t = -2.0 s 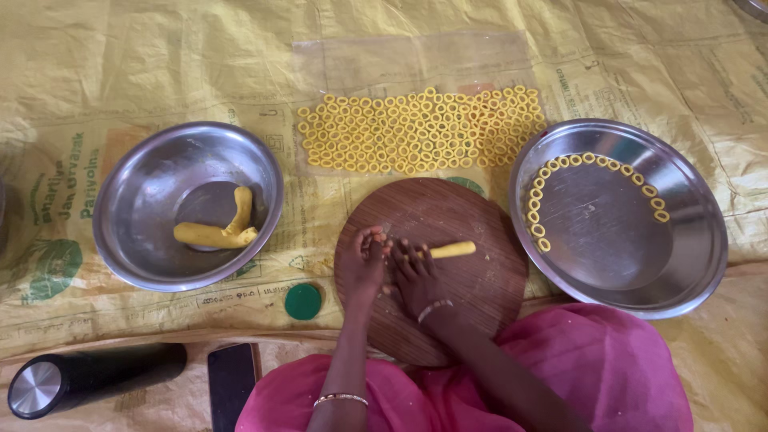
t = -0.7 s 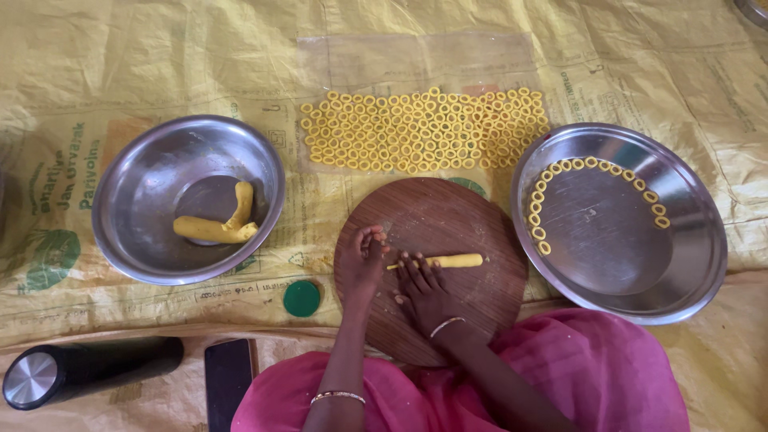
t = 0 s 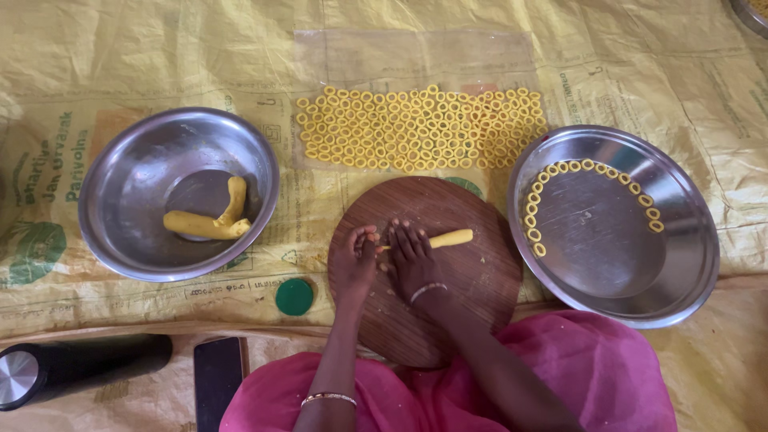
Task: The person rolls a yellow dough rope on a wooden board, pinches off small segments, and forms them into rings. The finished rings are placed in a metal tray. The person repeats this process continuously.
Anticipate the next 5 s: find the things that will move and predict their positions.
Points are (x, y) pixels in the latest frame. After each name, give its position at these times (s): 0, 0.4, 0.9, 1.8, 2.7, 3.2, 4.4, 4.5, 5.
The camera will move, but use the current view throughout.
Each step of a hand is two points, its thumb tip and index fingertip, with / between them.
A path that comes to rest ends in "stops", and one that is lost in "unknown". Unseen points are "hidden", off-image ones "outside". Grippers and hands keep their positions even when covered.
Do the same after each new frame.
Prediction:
yellow dough rope: (433, 241) (434, 247) (435, 258) (440, 236) (444, 238) (443, 236) (451, 236) stops
right hand: (387, 267)/(395, 233) (385, 269)/(399, 234) (389, 293)/(403, 255) (392, 256)/(407, 218) (399, 259)/(411, 222) (400, 252)/(414, 216) (408, 248)/(424, 213) (410, 261)/(427, 225) (412, 252)/(430, 216)

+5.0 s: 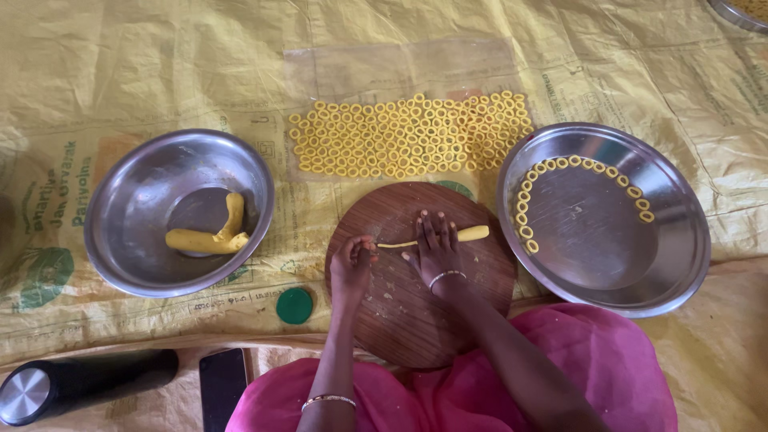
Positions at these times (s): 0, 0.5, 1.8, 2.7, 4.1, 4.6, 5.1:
yellow dough rope: (444, 238) (446, 246) (446, 238) (445, 238) (451, 252) (448, 234) (451, 242)
right hand: (404, 255)/(421, 219) (411, 273)/(418, 239) (411, 254)/(423, 222) (413, 257)/(425, 220) (439, 271)/(444, 242) (420, 246)/(435, 212) (452, 254)/(453, 229)

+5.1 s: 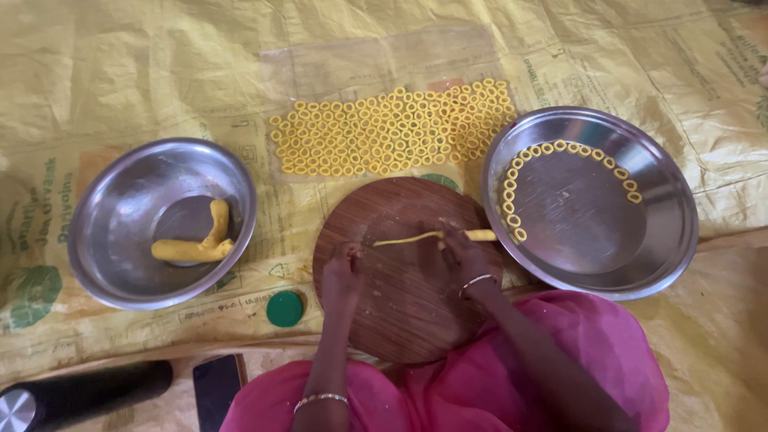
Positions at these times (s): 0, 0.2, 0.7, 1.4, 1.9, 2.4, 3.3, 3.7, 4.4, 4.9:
yellow dough rope: (442, 235) (442, 234) (443, 238) (443, 239) (441, 241) (450, 246) (452, 244) stops
small yellow dough ring: hidden hidden hidden hidden hidden hidden (407, 258) (408, 259) (404, 252) (394, 248)
left hand: (355, 253)/(356, 244) (373, 256)/(371, 244) (388, 247)/(385, 240) (385, 257)/(393, 265) (387, 254)/(397, 257) (400, 254)/(401, 253) (401, 253)/(402, 252) (409, 255)/(407, 253) (402, 254)/(402, 244) (394, 243)/(386, 238)
right hand: (442, 247)/(443, 222) (446, 252)/(438, 225) (435, 251)/(434, 226) (405, 268)/(406, 259) (414, 279)/(408, 271) (422, 257)/(418, 250) (415, 261)/(415, 245) stops

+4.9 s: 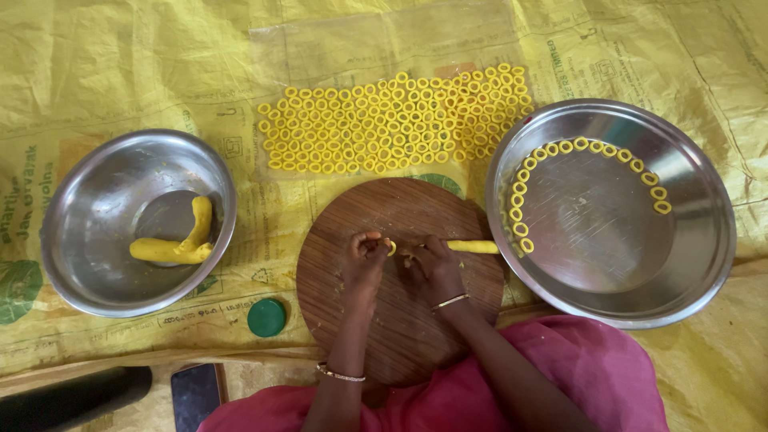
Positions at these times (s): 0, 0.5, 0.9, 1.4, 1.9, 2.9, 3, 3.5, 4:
small yellow dough ring: (390, 247) (407, 254) (410, 255) (409, 254) (410, 254) (451, 229) (490, 217) (555, 251) (554, 253)
left hand: (390, 242)/(381, 235) (399, 249)/(401, 249) (403, 250)/(405, 249) (404, 249)/(401, 240) (400, 250)/(401, 239) (416, 246)/(401, 228) (420, 244)/(407, 229) (442, 261)/(441, 242) (440, 259)/(440, 240)
right hand: (412, 262)/(406, 248) (416, 254)/(415, 240) (416, 252)/(414, 237) (418, 251)/(415, 237) (421, 248)/(416, 237) (456, 237)/(456, 228) (493, 228)/(493, 216) (558, 248)/(556, 245) (560, 251)/(561, 243)

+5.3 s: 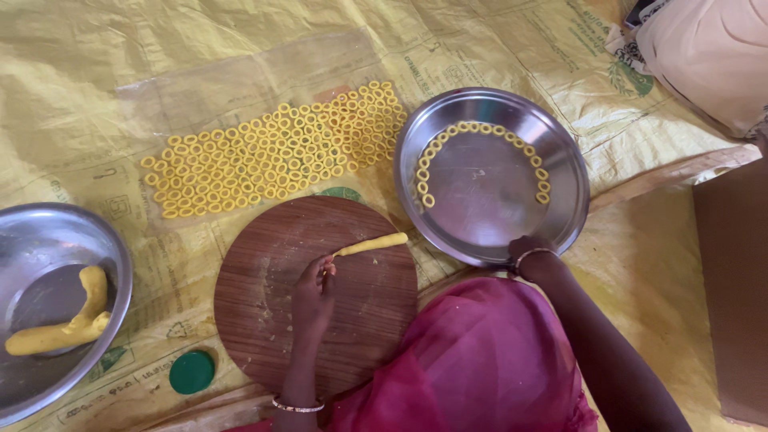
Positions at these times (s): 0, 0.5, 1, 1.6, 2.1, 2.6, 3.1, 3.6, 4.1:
yellow dough rope: (370, 245) (370, 245) (370, 245) (343, 255) (316, 277) (311, 268) (314, 279) (317, 276) (316, 268)
wide round steel tray: (492, 178) (489, 186) (475, 187) (467, 195) stops
left hand: (333, 266)/(330, 256) (317, 271)/(313, 255) (307, 271)/(303, 255) (262, 320)/(254, 310) (239, 293)/(234, 283) (244, 287)/(240, 277) stops
right hand: (511, 272)/(517, 261) (446, 264)/(457, 255) (434, 264)/(446, 256) (356, 259)/(344, 243) (334, 276)/(315, 266) (293, 307)/(284, 270) (299, 329)/(301, 281) (304, 331)/(305, 281) (297, 312)/(297, 264)

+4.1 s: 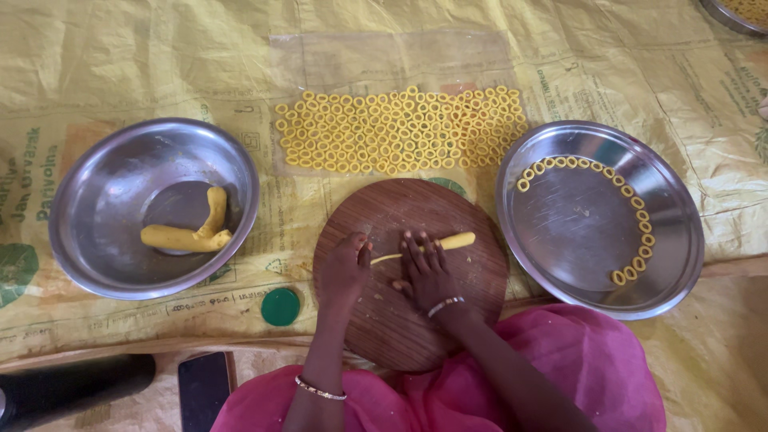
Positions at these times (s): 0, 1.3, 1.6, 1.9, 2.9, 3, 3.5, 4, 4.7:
left hand: (368, 244)/(363, 236) (370, 247)/(366, 240) (372, 247)/(367, 242) (373, 248)/(368, 243) (365, 253)/(364, 248) (366, 252)/(366, 242) (379, 259)/(382, 246) (388, 259)/(389, 258) (392, 256)/(393, 255)
right hand: (394, 283)/(406, 240) (407, 296)/(418, 255) (401, 260)/(414, 223) (410, 296)/(421, 255) (414, 252)/(417, 221) (425, 250)/(420, 221) (434, 269)/(425, 252) (394, 288)/(402, 263) (408, 278)/(403, 268)

